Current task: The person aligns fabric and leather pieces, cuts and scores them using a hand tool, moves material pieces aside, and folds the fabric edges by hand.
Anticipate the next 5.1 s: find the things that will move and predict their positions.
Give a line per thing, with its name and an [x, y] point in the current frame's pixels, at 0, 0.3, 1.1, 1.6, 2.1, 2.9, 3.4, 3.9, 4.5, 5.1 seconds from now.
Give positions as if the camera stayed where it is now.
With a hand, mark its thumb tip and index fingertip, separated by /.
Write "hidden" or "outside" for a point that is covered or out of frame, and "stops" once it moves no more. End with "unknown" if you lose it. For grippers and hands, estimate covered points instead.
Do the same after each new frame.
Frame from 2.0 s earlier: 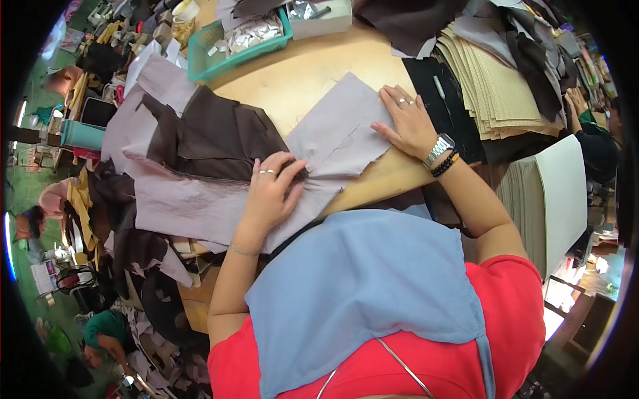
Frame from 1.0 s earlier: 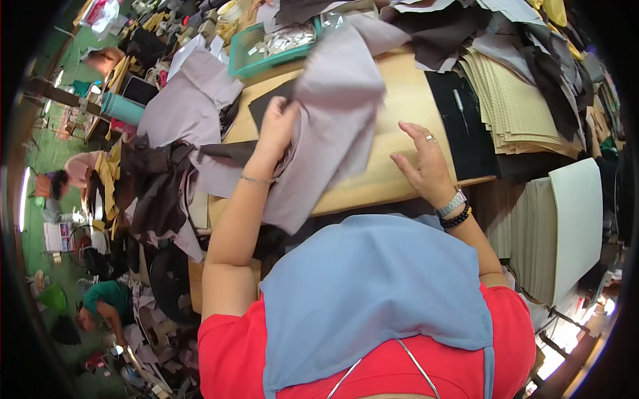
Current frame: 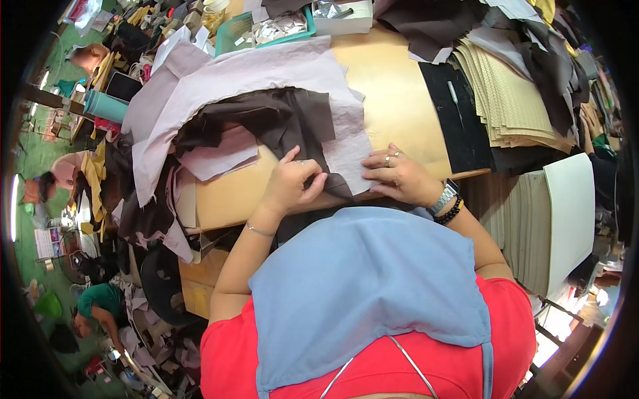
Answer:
lilac and dark brown sewn fabric piece: [275, 115] [278, 111] [282, 87] [225, 140] [313, 119] [325, 151] [330, 161] [339, 151] [351, 166] [356, 172]
left hand: [319, 176]/[314, 178] [330, 156]/[340, 143] [327, 112]/[324, 101] [44, 208]/[36, 214] [306, 43]/[303, 46] [335, 95]/[349, 105] [315, 150]/[324, 156] [335, 126]/[317, 122] [359, 136]/[357, 118] [370, 159]/[355, 115]
right hand: [375, 192]/[366, 177] [375, 178]/[366, 171] [359, 148]/[356, 123] [128, 306]/[135, 283] [371, 81]/[359, 78] [350, 118]/[334, 117] [357, 129]/[341, 126] [392, 132]/[393, 104] [385, 152]/[391, 144] [388, 141]/[389, 119]

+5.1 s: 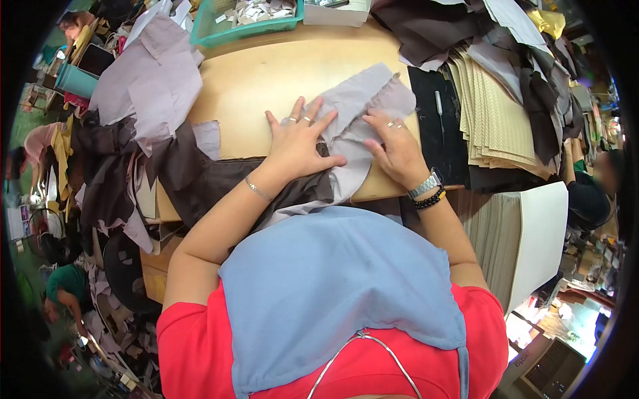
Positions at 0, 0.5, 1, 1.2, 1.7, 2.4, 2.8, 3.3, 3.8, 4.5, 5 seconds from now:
lilac and dark brown sewn fabric piece: [324, 175] [330, 173] [323, 182] [321, 184] [320, 187] hidden hidden [322, 186] stops
gray-handled pointed hand tool: [438, 106] [438, 106] [440, 106] [442, 96] [371, 120] [364, 122] [384, 124] [359, 161] [360, 150] [406, 126] [394, 113]
right hand: [363, 146]/[368, 123] [381, 137]/[388, 120] [439, 116]/[445, 105] [436, 109]/[442, 92] [359, 129]/[363, 117] [354, 131]/[354, 120] [369, 132]/[374, 118] [348, 162]/[348, 152] [353, 151]/[351, 141] [385, 120]/[390, 114] [377, 117]/[384, 107]

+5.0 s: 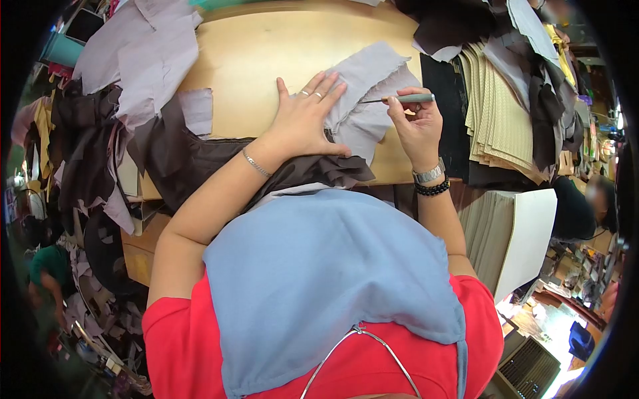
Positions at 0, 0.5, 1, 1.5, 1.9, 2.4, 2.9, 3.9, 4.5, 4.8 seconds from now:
lilac and dark brown sewn fabric piece: [321, 168] [323, 167] [322, 167] [322, 159] [324, 156] [327, 153] [330, 150] [333, 154] [336, 150] [337, 149]
gray-handled pointed hand tool: [407, 99] [395, 98] [387, 97] [416, 101] [409, 93] [397, 90] [424, 91] [395, 107] [429, 85] [440, 84]
left hand: [344, 153]/[342, 85] [344, 153]/[341, 85] [343, 151]/[344, 85] [347, 148]/[360, 82] unknown
right hand: [390, 101]/[397, 92] [380, 101]/[386, 92] [375, 100]/[378, 93] [403, 106]/[404, 95] [392, 95]/[399, 87] [383, 93]/[387, 86] [408, 91]/[415, 83] [387, 107]/[390, 96] [417, 85]/[421, 80] [420, 83]/[429, 78]

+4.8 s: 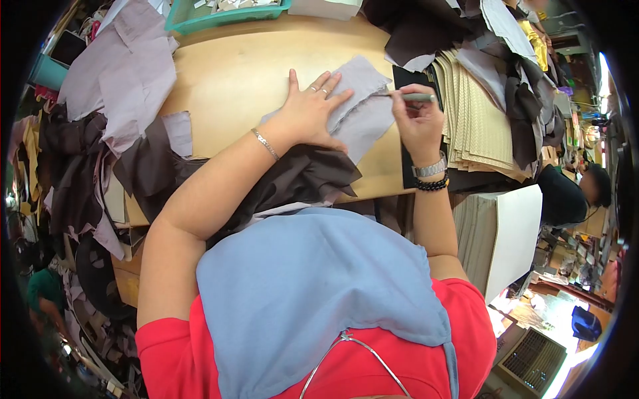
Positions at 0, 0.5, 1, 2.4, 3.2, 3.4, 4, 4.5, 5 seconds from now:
lilac and dark brown sewn fabric piece: [315, 168] [315, 167] hidden [312, 163] [307, 163] [309, 160] [306, 150] stops
gray-handled pointed hand tool: [411, 97] [389, 105] [411, 91] [418, 100] [423, 91] [421, 90] [415, 89] stops
right hand: [392, 97]/[400, 91] [376, 108]/[382, 100] [400, 92]/[405, 88] [408, 97]/[412, 94] [416, 100]/[425, 92] [404, 92]/[410, 82] [366, 101]/[367, 89] stops

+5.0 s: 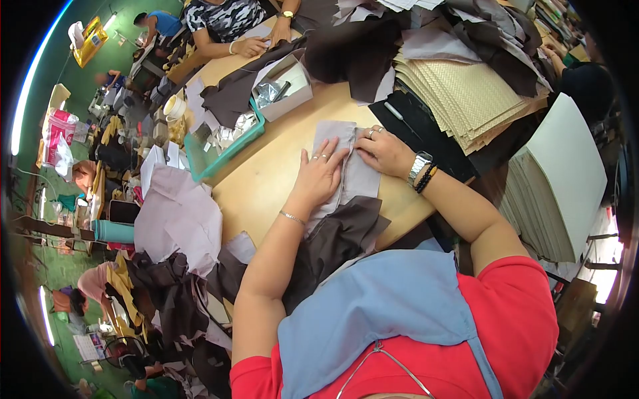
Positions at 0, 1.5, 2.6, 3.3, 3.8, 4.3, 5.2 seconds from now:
lilac and dark brown sewn fabric piece: [339, 217] [340, 218] [343, 227] [341, 237] [341, 238] [344, 234] [343, 220]
left hand: [335, 168]/[345, 150] [337, 175]/[346, 167] [326, 216]/[337, 205] [325, 232]/[334, 218] [324, 233]/[333, 220] [321, 235]/[333, 219] [345, 164]/[344, 154]
right hand: [361, 154]/[358, 147] [363, 158]/[352, 153] [364, 185]/[345, 176] [373, 207]/[342, 199] [363, 219]/[341, 210] [361, 175]/[355, 152] [366, 147]/[363, 130]

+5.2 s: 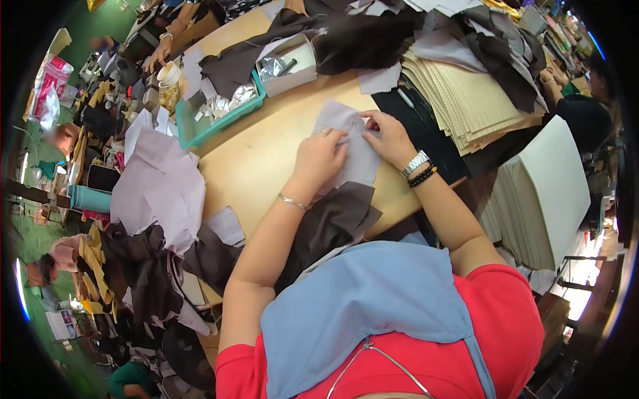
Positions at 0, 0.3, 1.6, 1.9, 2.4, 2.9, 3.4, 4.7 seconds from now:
lilac and dark brown sewn fabric piece: [334, 204] [335, 201] [335, 212] [337, 212] [337, 212] [337, 212] [337, 212] [375, 106]
left hand: [344, 148]/[344, 138] [350, 142]/[344, 134] [327, 160]/[329, 158] [335, 156]/[336, 155] [332, 157]/[333, 157] [340, 160]/[336, 157] [328, 151]/[333, 155] [320, 217]/[282, 185]
right hand: [365, 134]/[365, 117] [363, 132]/[365, 120] [331, 140]/[323, 123] [335, 140]/[327, 140] [335, 137]/[335, 141] [339, 152]/[330, 141] [341, 147]/[332, 133] [415, 47]/[410, 36]

